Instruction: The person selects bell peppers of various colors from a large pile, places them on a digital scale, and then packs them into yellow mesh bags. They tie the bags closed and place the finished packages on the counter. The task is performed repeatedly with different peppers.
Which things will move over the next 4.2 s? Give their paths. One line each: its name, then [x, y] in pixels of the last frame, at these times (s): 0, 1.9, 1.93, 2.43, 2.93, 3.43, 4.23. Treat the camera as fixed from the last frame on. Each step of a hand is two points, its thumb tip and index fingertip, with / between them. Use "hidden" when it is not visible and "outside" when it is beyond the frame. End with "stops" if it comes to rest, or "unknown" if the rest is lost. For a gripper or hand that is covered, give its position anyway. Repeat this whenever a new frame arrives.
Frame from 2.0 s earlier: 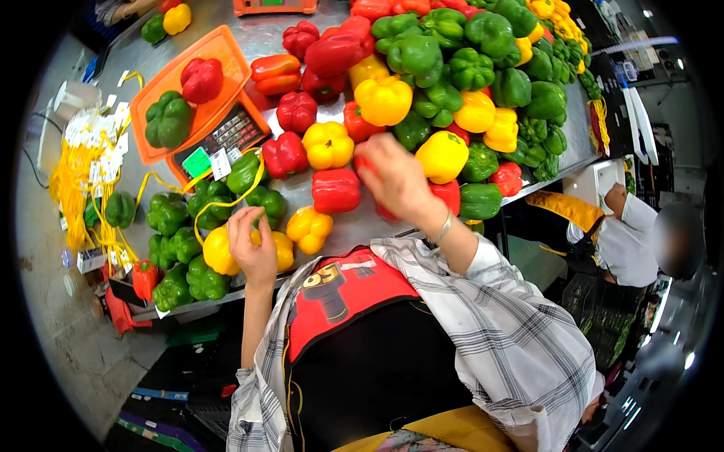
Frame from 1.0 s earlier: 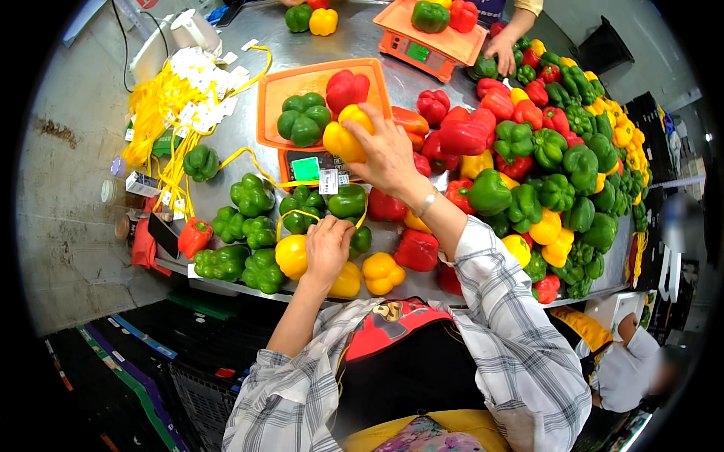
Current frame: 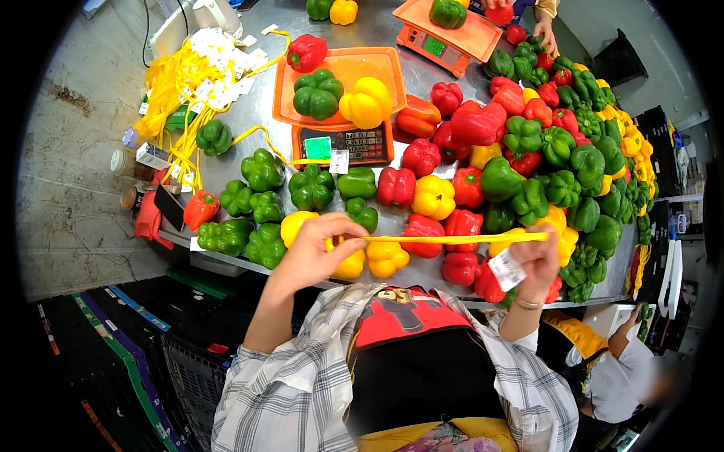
green bell pepper: [318, 94] [216, 161] [219, 163] [226, 162] stops
small green bell pepper: [236, 198] [236, 198] [236, 198] [236, 198] [225, 186] [309, 96] [310, 97]
yellow mesh bag with label: [436, 238] [445, 221] stops
left hand: [360, 245]/[362, 239] [228, 175]/[200, 149] [233, 172]/[206, 149] [230, 192]/[214, 169] [238, 198]/[215, 171] [318, 115]/[298, 75] [271, 119]/[255, 98]
right hand: [550, 234]/[540, 251] [373, 240]/[356, 213] [374, 242]/[358, 213] [374, 248]/[361, 212] [371, 248]/[359, 213] [369, 247]/[359, 212] [375, 249]/[373, 226]

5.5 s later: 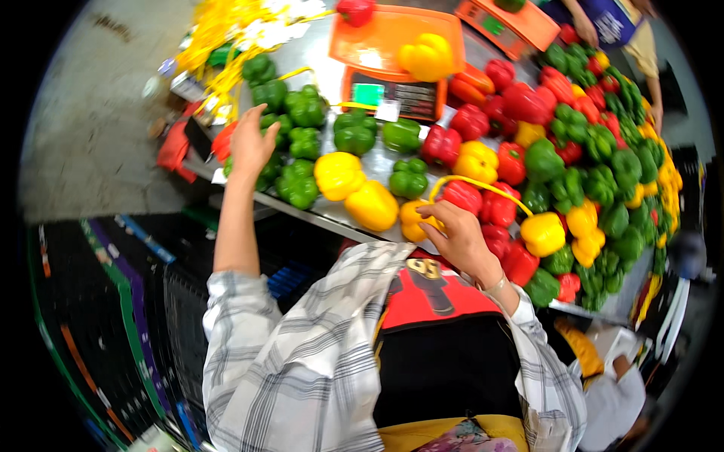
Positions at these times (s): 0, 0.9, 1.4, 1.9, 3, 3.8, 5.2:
large green bell pepper: [543, 160] [543, 160] [546, 156] [519, 184] [501, 137] [508, 132] [508, 132]
large green bell pepper: [567, 188] [567, 188] [567, 188] [567, 188] [536, 157] [539, 102] [381, 35]
yellow mesh bag with label: [475, 183] [487, 216] [480, 197] [481, 227] [439, 212] [484, 242] [453, 173]
left hand: [285, 125]/[272, 105] [430, 169]/[413, 169] [454, 176]/[438, 180] [499, 184]/[486, 157] [493, 140]/[480, 113] [489, 189]/[500, 193] [463, 175]/[459, 155]
right hand: [424, 227]/[422, 213] [528, 238]/[534, 227] [537, 172]/[555, 141] [509, 214]/[538, 160] [530, 177]/[543, 141] [542, 112]/[539, 93] [476, 173]/[473, 171]

